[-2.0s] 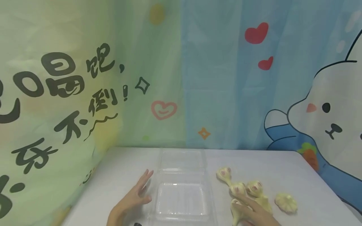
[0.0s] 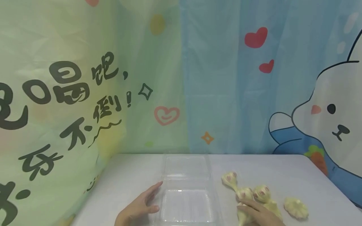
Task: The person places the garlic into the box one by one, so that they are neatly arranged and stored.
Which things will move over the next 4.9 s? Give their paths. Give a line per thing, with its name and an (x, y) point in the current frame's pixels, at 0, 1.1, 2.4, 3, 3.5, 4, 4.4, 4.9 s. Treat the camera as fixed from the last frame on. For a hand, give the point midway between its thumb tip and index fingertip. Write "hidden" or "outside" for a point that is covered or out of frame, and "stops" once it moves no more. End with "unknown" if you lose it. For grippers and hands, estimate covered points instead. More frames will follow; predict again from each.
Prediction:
white garlic bulb: (243, 213) (236, 210) (228, 194) (216, 187) (207, 185) (190, 180) (178, 179) (174, 183)
right hand: (242, 213) (236, 208) (228, 189) (218, 184) (209, 180) (194, 176) (183, 174) (179, 179)

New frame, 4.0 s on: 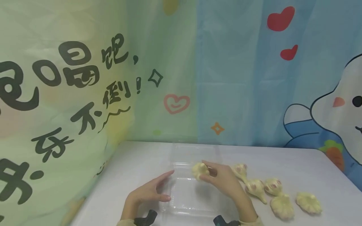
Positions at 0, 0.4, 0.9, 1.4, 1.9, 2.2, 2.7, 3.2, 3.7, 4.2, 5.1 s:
white garlic bulb: (200, 171) (188, 169) (183, 173) (182, 177) (181, 179) stops
right hand: (204, 167) (192, 165) (188, 169) (187, 173) (185, 175) (186, 176) (185, 176) (185, 176) (186, 176) stops

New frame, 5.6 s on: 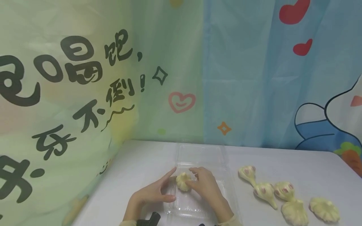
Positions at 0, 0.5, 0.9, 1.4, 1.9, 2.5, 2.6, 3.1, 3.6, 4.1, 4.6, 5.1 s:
right hand: (192, 174) (194, 172) (197, 171) (198, 169) (200, 168) (217, 164) (224, 165) (254, 160) (298, 172) (303, 198) (299, 205) (297, 206)

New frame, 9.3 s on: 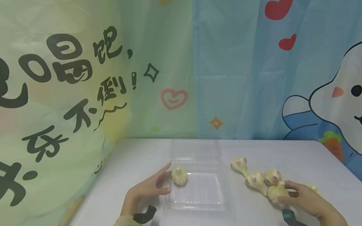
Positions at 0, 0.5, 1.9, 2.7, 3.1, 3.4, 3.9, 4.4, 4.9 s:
white garlic bulb: (278, 194) (279, 193) (276, 186) (264, 172) (257, 165) (246, 163) (233, 163) (217, 167) (209, 170)
right hand: (280, 189) (281, 188) (278, 182) (266, 167) (256, 160) (247, 158) (233, 160) (217, 165) (209, 167)

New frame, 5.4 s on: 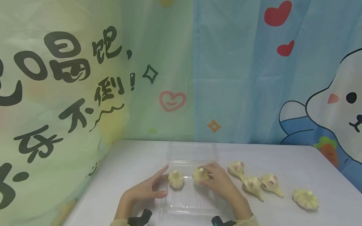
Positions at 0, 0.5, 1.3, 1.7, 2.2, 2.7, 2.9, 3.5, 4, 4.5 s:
white garlic bulb: (201, 176) (195, 179) stops

